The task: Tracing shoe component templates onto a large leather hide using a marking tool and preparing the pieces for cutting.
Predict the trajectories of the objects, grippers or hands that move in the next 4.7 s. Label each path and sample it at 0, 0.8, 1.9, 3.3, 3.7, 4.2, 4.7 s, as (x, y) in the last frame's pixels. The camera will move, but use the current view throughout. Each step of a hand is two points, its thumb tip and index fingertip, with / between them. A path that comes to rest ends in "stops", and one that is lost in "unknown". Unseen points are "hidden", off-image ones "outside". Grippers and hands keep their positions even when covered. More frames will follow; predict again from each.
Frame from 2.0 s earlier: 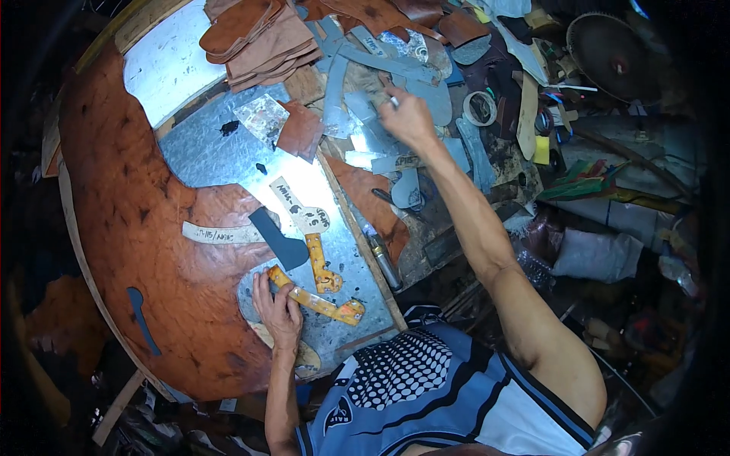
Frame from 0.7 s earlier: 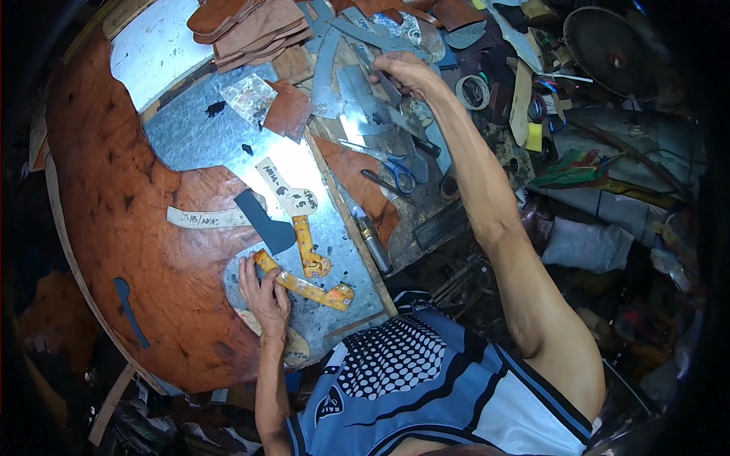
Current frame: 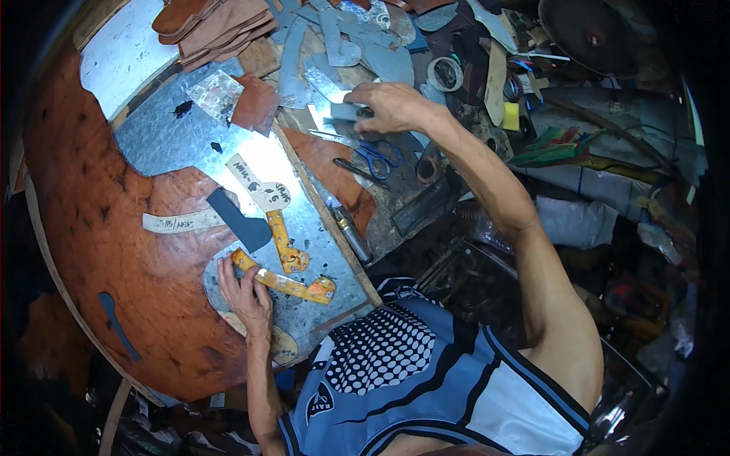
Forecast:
white marking pen: (349, 95) hidden (328, 61) hidden hidden hidden hidden
right hand: (355, 117)/(354, 90) (402, 139)/(402, 132) (309, 65)/(336, 58) outside outside outside (281, 2)/outside

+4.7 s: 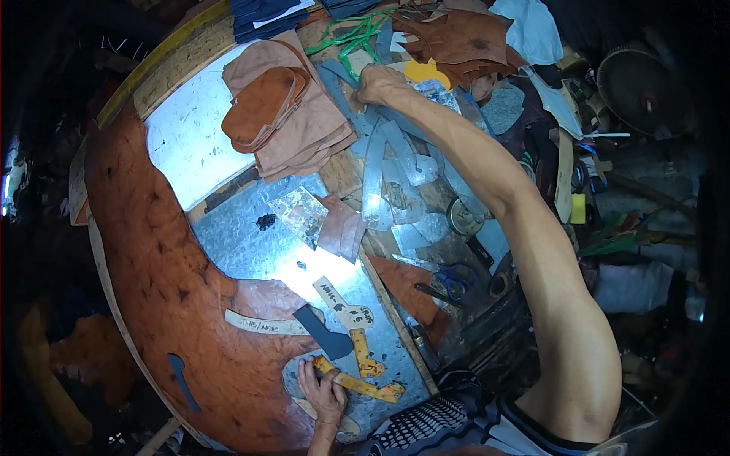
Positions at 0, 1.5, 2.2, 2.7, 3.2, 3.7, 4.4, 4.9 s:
white marking pen: hidden hidden (383, 422) (410, 391) (408, 383) (404, 390) (405, 393) (407, 397)
long curved yellow template: (358, 385) (358, 385) (340, 418) (355, 380) (358, 371) (354, 374) stops
long curved gray strip with rounded end: (386, 109) (359, 370) (353, 401) (353, 401) hidden hidden hidden hidden
right hand: (356, 101)/(370, 88) (387, 364)/(383, 351) (366, 431)/(362, 410) (392, 394)/(390, 380) (390, 383)/(395, 369) (390, 390)/(392, 375) (393, 392)/(390, 377) (394, 394)/(392, 380)

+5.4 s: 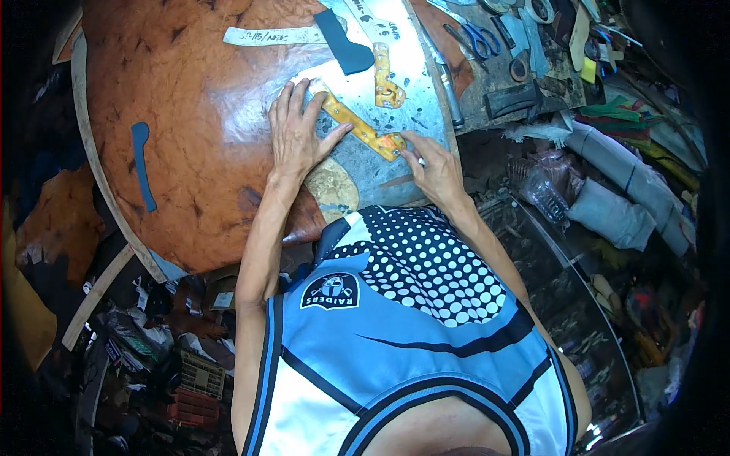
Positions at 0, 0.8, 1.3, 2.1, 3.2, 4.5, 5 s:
white marking pen: (421, 162) (422, 166) (423, 170) (420, 170) (429, 162) (340, 104) (336, 102)
left hand: (348, 128)/(323, 95) (353, 141)/(331, 107) (355, 142)/(333, 109) (352, 143)/(330, 110) (357, 136)/(340, 111) (402, 66)/(354, 65) (404, 72)/(353, 61)
right hand: (406, 154)/(406, 134) (409, 159)/(407, 138) (410, 162)/(408, 141) (407, 161)/(405, 141) (417, 154)/(417, 134) (343, 109)/(335, 95) (334, 103)/(328, 90)

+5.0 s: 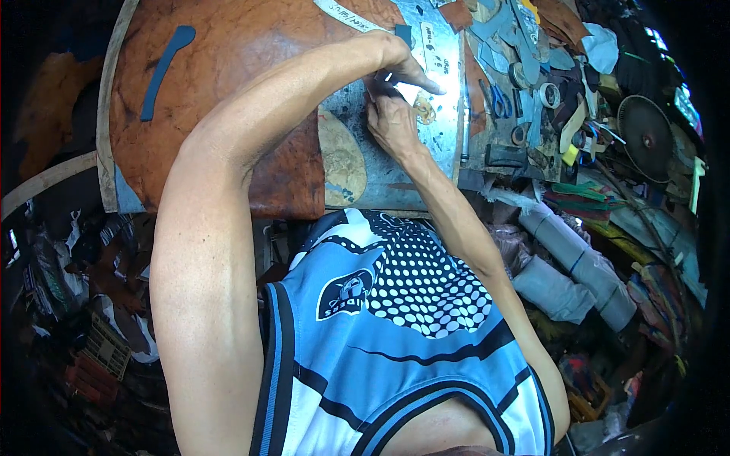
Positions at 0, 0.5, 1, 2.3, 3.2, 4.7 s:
white marking pen: (372, 100) (377, 105) (389, 120) (403, 139) (407, 141) (426, 162)
left hand: (439, 100)/(391, 77) (441, 100)/(406, 80) (384, 88)/(378, 84) (389, 125)/(380, 93) (393, 126)/(387, 90) (398, 144)/(389, 105)
right hand: (370, 99)/(369, 86) (377, 107)/(375, 95) (387, 123)/(384, 110) (402, 141)/(398, 133) (405, 141)/(404, 135) (425, 161)/(420, 159)

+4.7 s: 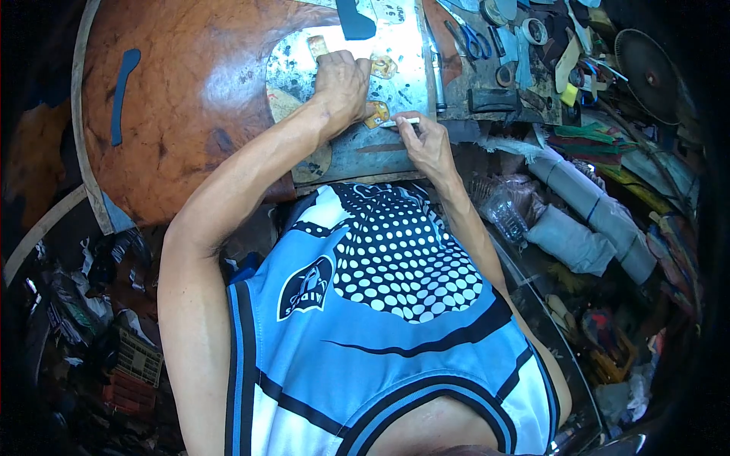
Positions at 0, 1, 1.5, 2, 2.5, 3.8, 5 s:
white marking pen: (401, 121) (408, 114) (409, 111) (402, 100) (385, 99) (403, 101) hidden
long curved yellow template: (372, 112) (372, 111) (371, 111) (363, 103) (354, 102) (360, 108) (349, 93)
left hand: (369, 107)/(350, 69) (368, 110)/(350, 68) (368, 109)/(350, 71) (368, 113)/(344, 79) (367, 115)/(341, 85) (366, 116)/(340, 85) (330, 63)/(324, 48)
right hand: (400, 120)/(396, 118) (405, 112)/(402, 112) (404, 109)/(402, 107) (399, 99)/(393, 97) (381, 99)/(378, 99) (398, 102)/(396, 101) (374, 129)/(388, 101)

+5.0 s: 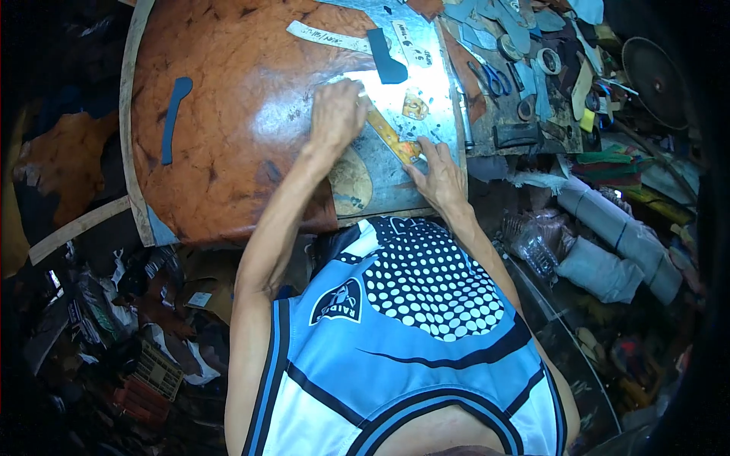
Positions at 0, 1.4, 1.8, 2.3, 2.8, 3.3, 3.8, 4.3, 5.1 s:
long curved yellow template: (388, 133) (450, 88) stops
long curved gray strip with rounded end: hidden (388, 134) (357, 84) (255, 186) (262, 302) (271, 360) (379, 349) (393, 327) (443, 126)
left hand: (368, 105)/(363, 92) (362, 131)/(366, 127) (348, 91)/(350, 83) (250, 196)/(249, 187) (267, 309)/(262, 305) (276, 363)/(276, 360) (382, 351)/(385, 349) (382, 333)/(384, 326) (461, 115)/(460, 109)
right hand: (409, 167)/(421, 142) (481, 99)/(485, 89) (418, 150)/(416, 138) (312, 181)/(305, 178) (292, 127)/(263, 106) (249, 224)/(242, 219) (249, 437)/(252, 441) (334, 434)/(334, 432) (323, 324)/(326, 323)

